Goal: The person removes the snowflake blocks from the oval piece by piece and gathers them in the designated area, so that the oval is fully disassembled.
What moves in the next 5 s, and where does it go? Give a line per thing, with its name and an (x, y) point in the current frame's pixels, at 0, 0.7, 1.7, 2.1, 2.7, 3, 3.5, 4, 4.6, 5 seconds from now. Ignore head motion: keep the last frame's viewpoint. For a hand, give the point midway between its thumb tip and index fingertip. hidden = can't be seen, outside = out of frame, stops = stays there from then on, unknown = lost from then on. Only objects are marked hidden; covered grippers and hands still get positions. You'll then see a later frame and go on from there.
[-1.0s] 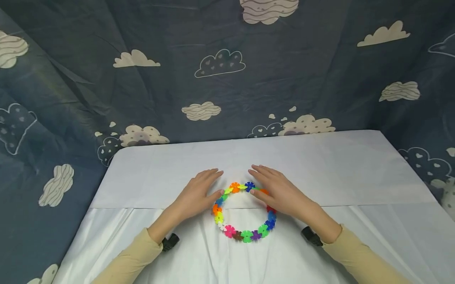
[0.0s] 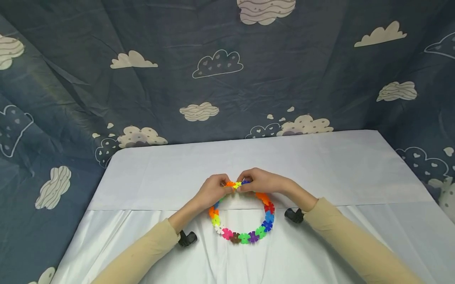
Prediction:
chain of multicolored snowflake blocks: (242, 213) (245, 199) (243, 200) (242, 199) (243, 193) (244, 191) (247, 182) (255, 174) (276, 174) (277, 171)
yellow snowflake block: (237, 185) (239, 178) (248, 203) (247, 209) (242, 210) (243, 210) (249, 204) (254, 202) (255, 203) (249, 210)
dark blue snowflake block: (245, 182) hidden (260, 207) (257, 213) (253, 216) (255, 215) (261, 208) (266, 208) (265, 209) (260, 211)
left hand: (240, 188) (239, 181) (249, 205) (251, 211) (247, 214) (246, 214) (240, 204) (224, 196) (237, 203) (245, 208)
right hand: (245, 189) (249, 184) (251, 209) (247, 213) (246, 216) (246, 215) (253, 208) (257, 207) (257, 207) (252, 212)

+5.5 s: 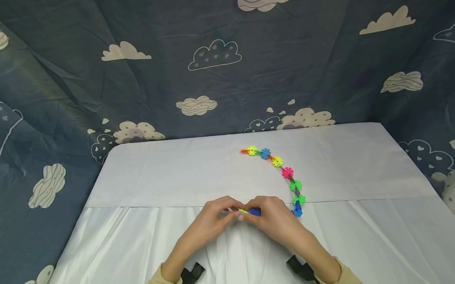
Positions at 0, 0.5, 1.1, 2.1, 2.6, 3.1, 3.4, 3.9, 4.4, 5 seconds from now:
yellow snowflake block: (243, 211) (241, 214) (237, 212) (233, 211) (231, 210) (221, 198) (207, 194) (188, 193) stops
dark blue snowflake block: (255, 211) (251, 213) (246, 214) (241, 212) stops
left hand: (249, 211) (248, 215) (244, 212) (241, 209) (240, 210) (227, 198) (211, 192) (193, 190) (190, 187) (232, 201)

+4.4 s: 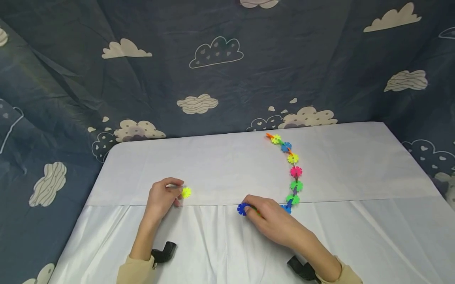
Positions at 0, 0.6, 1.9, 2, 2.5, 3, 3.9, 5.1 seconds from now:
left hand: (191, 186) (233, 200) (245, 209) (244, 209) (243, 209) (242, 207) (244, 210) (244, 206)

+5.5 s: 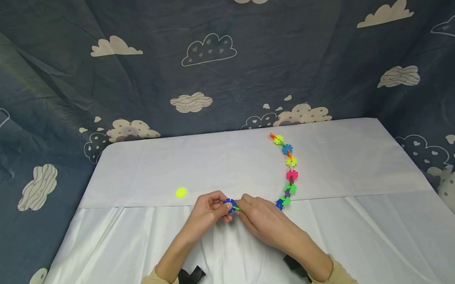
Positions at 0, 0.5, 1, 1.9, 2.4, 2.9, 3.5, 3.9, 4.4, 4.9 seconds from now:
dark blue snowflake block: (230, 206) (230, 206) (228, 204) (195, 197) stops
green snowflake block: (236, 207) (235, 208) (239, 204) (241, 201) (241, 202) (242, 205) (238, 203) (236, 204) (235, 206) (211, 191)
left hand: (239, 205) (238, 206) (236, 202) (198, 192) (239, 200) (248, 203) (244, 202) (242, 204) (240, 205) (217, 192)
right hand: (244, 213) (244, 213) (244, 208) (244, 200) (244, 200) (243, 202) (247, 207) stops

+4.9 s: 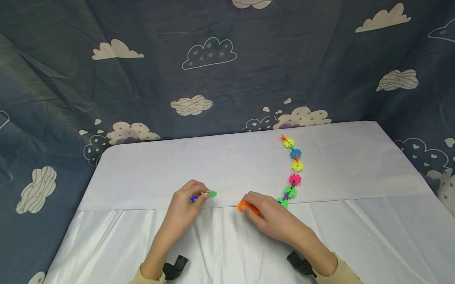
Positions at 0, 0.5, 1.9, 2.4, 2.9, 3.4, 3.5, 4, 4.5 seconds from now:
chain of multicolored snowflake blocks: (295, 180) (295, 180) (295, 189) (293, 190) (294, 192) (295, 190) stops
green snowflake block: (211, 193) (186, 195) (181, 209) stops
orange snowflake block: (243, 206) (243, 207) (235, 212) (231, 212) (229, 211) (224, 206) (219, 202) (197, 202) (194, 212)
orange snowflake block: (254, 208) (254, 209) (242, 215) (242, 213) (239, 213) (240, 210) (241, 210) stops
left hand: (217, 194) (191, 192) (240, 216) (241, 215) (240, 213) (234, 209) (228, 203) (205, 199) (202, 205)

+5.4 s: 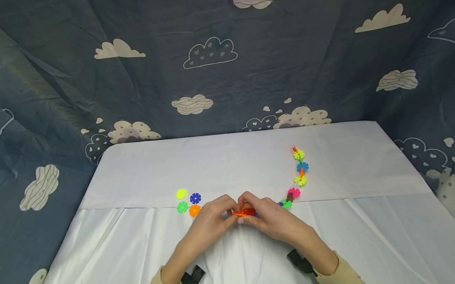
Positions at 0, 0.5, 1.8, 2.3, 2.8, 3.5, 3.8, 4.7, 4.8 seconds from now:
orange snowflake block: (240, 215) (237, 214) (216, 193) (206, 196) (206, 199) stops
left hand: (245, 215) (242, 215) (223, 195) (210, 193) (208, 194) (231, 204) (244, 213) (246, 218) (246, 218)

